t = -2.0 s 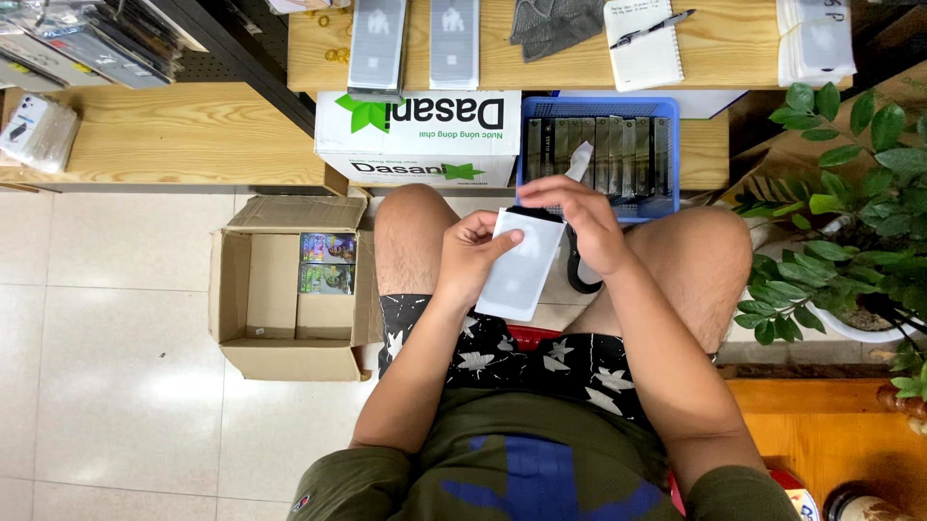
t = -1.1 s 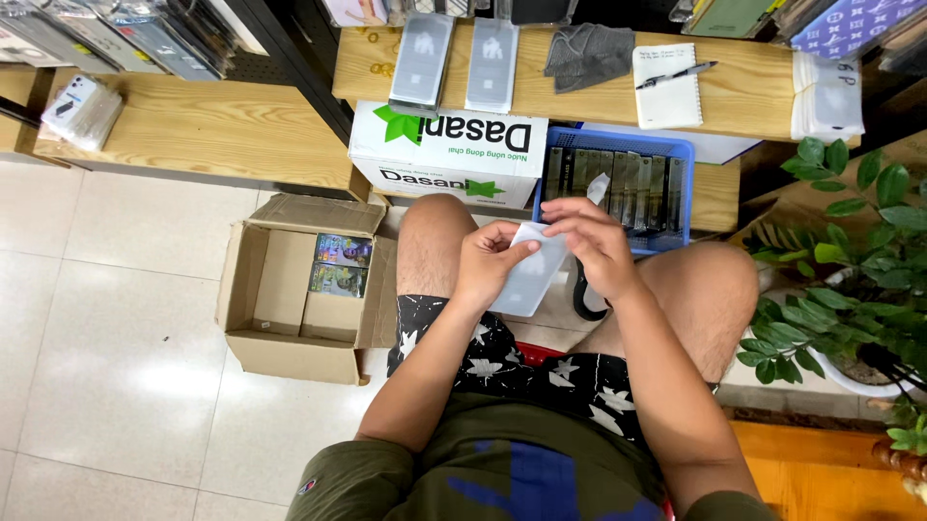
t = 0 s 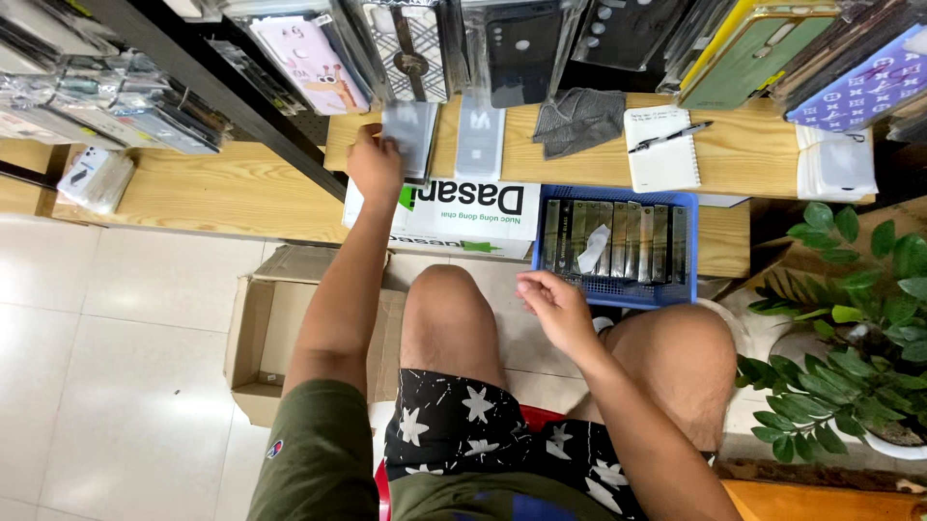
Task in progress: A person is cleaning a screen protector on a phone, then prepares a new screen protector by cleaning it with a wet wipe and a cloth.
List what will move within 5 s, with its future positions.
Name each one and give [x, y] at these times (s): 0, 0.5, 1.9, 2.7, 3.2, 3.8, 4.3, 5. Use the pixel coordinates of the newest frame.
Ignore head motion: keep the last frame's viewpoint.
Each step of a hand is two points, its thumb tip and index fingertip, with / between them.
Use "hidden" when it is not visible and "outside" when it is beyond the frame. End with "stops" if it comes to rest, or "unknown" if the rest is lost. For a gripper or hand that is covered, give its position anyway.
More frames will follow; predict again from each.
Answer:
white translucent sleeve: [479, 140] [479, 140] [501, 197] [544, 278] [536, 284] [544, 296] [556, 324] [562, 334]
black screen protector with gorilla print: hidden hidden [500, 197] [544, 278] [536, 277] [546, 290] [558, 316] [564, 327]
left hand: [388, 141]/[380, 132] [424, 154]/[398, 129] [497, 216]/[489, 204] [541, 289]/[541, 288] [539, 296]/[536, 291] [543, 303]/[538, 299] [551, 331]/[551, 320] [553, 345]/[559, 331]
right hand: [522, 287]/[517, 277] [505, 288]/[498, 278] [543, 249]/[541, 241] [549, 268]/[549, 270] [541, 279]/[541, 276] [562, 276]/[561, 249] [601, 291]/[553, 247] [626, 310]/[557, 260]

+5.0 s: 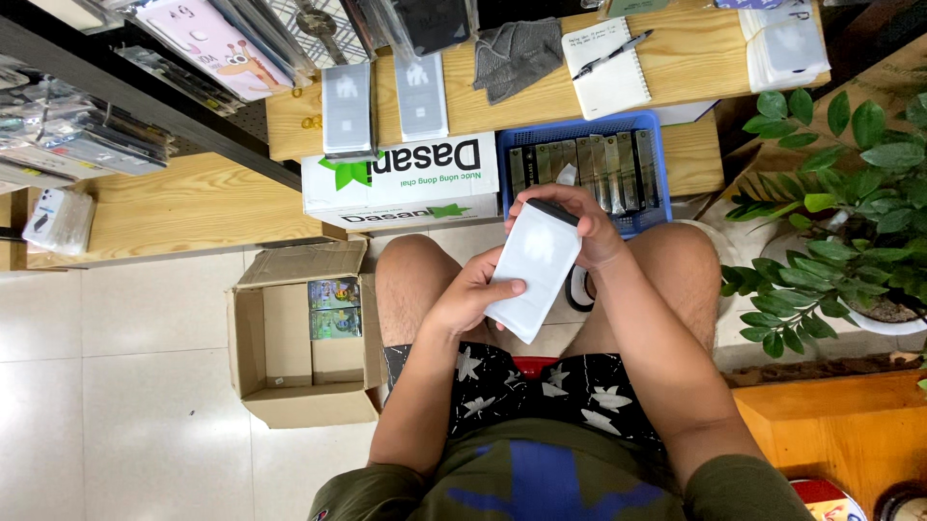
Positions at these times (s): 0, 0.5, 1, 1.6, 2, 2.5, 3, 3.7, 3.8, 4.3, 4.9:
white translucent sleeve: [533, 272] [534, 276] [538, 271] [543, 283] [528, 309] [518, 314] [511, 346] [466, 315] [467, 310] [470, 312] [494, 351]
black screen protector with gorilla print: [535, 265] [537, 265] [542, 257] [558, 241] [549, 241] [552, 236] [512, 281] [450, 258] [454, 258] [454, 257] [476, 286]
small white wipe: [566, 174] [566, 174] [566, 174] [566, 174] [566, 174] [566, 174] [566, 174] [566, 174] [554, 175] [533, 186] [523, 315]
left hand: [527, 285]/[532, 270] [529, 295]/[534, 280] [530, 292]/[533, 276] [534, 304]/[539, 282] [509, 248]/[565, 263] [502, 242]/[558, 248] [474, 238]/[538, 247] [410, 231]/[442, 198] [410, 231]/[451, 202] [413, 229]/[447, 196] [429, 255]/[468, 216]
right hand: [590, 233]/[518, 198] [589, 249]/[514, 205] [600, 231]/[521, 196] [618, 230]/[531, 192] [605, 216]/[522, 187] [608, 180]/[543, 156] [557, 213]/[507, 198] [530, 212]/[542, 201] [528, 214]/[543, 201] [548, 179]/[556, 177] [551, 281]/[559, 261]

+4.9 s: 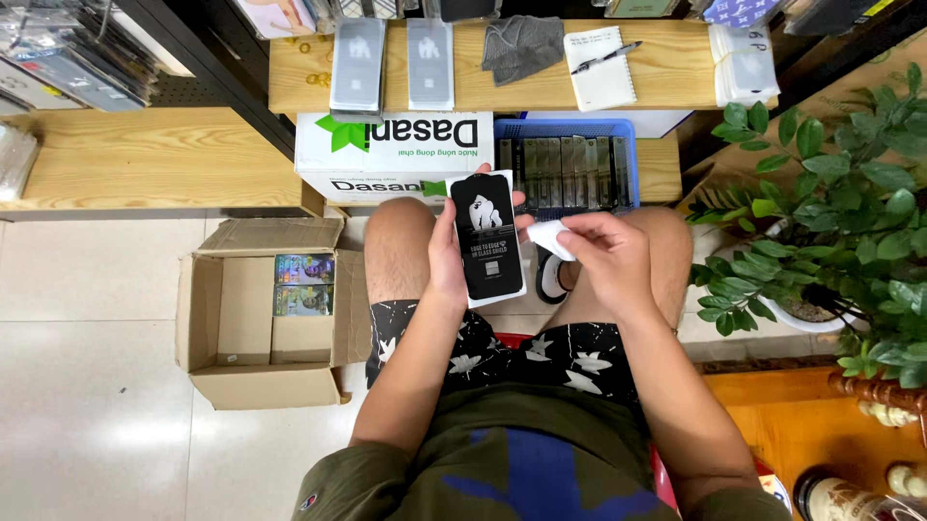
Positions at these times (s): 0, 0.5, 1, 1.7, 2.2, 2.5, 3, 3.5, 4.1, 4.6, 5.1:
white translucent sleeve: [497, 298] [491, 329] [501, 333] [506, 333] [502, 334] [507, 338] [501, 327] [528, 308] [502, 217] [488, 232] [492, 219]
black screen protector with gorilla print: [487, 236] [483, 265] [495, 271] [503, 273] [505, 271] [512, 275] [489, 265] [496, 274] [507, 278] [511, 294] [499, 283]
small white wipe: [549, 237] [551, 285] [565, 282] [527, 256] [496, 280] [515, 274] [572, 255] [564, 274] [565, 274] hidden hidden
left hand: [449, 200]/[487, 171] [450, 229]/[491, 198] [462, 235]/[502, 203] [475, 221]/[512, 205] [475, 227]/[513, 201] [486, 221]/[528, 223] [444, 222]/[511, 210] [456, 242]/[498, 203] [469, 243]/[513, 206] [483, 239]/[530, 223] [459, 238]/[509, 206]
right hand: [556, 237]/[565, 220] [558, 264]/[552, 246] [548, 264]/[542, 256] [522, 267]/[512, 252] [492, 304]/[498, 270] [532, 258]/[546, 250] [608, 233]/[609, 231] [585, 242]/[581, 243] [561, 287]/[575, 243] [532, 310]/[532, 232] [505, 361]/[495, 292]

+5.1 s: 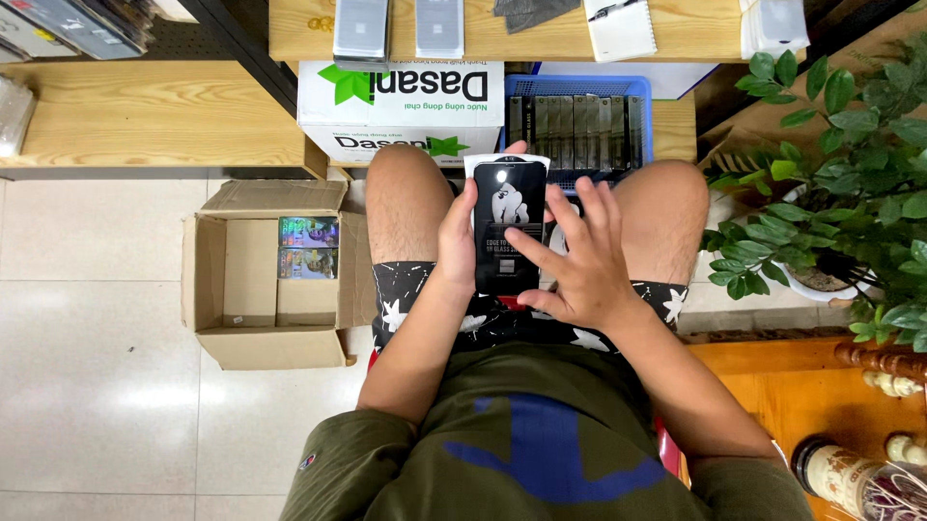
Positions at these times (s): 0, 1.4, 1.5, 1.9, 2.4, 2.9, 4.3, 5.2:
white translucent sleeve: [503, 158] [472, 143] [468, 144] [476, 148] [496, 161] [510, 180] [519, 184] [512, 267]
black screen protector with gorilla print: [510, 227] [490, 212] [487, 213] [493, 218] [506, 232] [523, 250] [524, 250] [539, 246]
small white wipe: hidden [545, 194] [542, 194] [550, 199] [564, 215] hidden [578, 229] [559, 220]
left hand: [468, 178]/[520, 145] [441, 170]/[487, 135] [441, 170]/[481, 134] [442, 170]/[496, 143] [461, 184]/[515, 151] [475, 189]/[544, 171] [475, 204]/[547, 173] [522, 187]/[557, 163]
right hand: [515, 307]/[505, 236] [480, 349]/[465, 283] [486, 350]/[469, 289] [535, 328]/[509, 273] [541, 292]/[530, 225] [525, 284]/[505, 215] [554, 263]/[571, 175] [520, 292]/[507, 216]

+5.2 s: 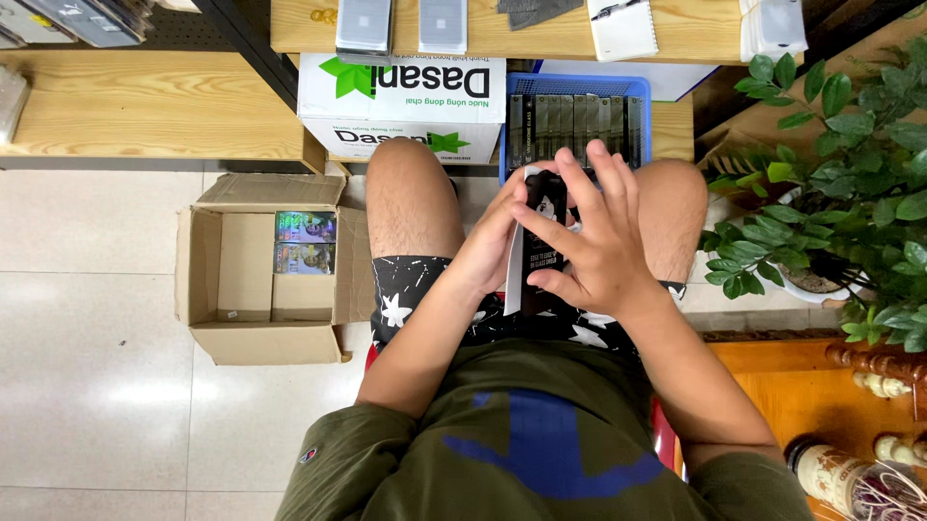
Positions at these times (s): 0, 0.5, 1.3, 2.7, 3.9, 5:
white translucent sleeve: [514, 260] [497, 243] [532, 237] [494, 161] [489, 204] [507, 204]
black screen protector with gorilla print: [542, 240] [518, 221] [492, 213] [523, 211] [630, 185] [626, 199]
small white wipe: [561, 215] [552, 211] [547, 186] hidden [521, 175] [547, 183]
left hand: [525, 181]/[560, 158] [490, 165]/[522, 147] [451, 161]/[497, 140] [482, 173]/[511, 143] [433, 154]/[467, 130] [489, 156]/[506, 160]
right hand: [523, 285]/[511, 210] [510, 348]/[492, 286] [544, 323]/[533, 264] [503, 259]/[558, 175] [682, 198]/[615, 155] [671, 214]/[631, 176]

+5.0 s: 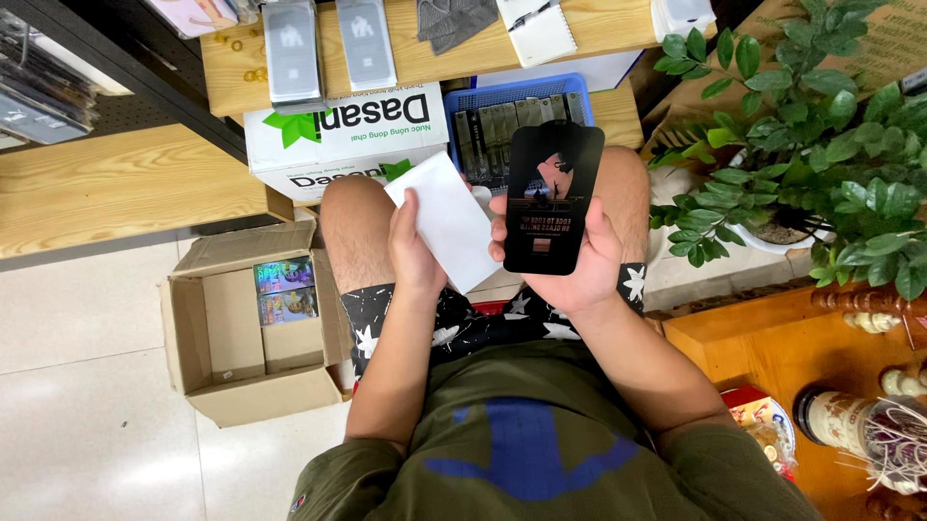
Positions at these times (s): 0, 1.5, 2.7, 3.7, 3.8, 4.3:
black screen protector with gorilla print: [550, 198] [552, 174] [543, 180] [535, 172] [535, 170] [527, 164]
right hand: [596, 203]/[548, 176] [602, 181]/[544, 151] [587, 188]/[537, 165] [577, 172]/[520, 163] [579, 170]/[524, 161] [574, 159]/[512, 152]

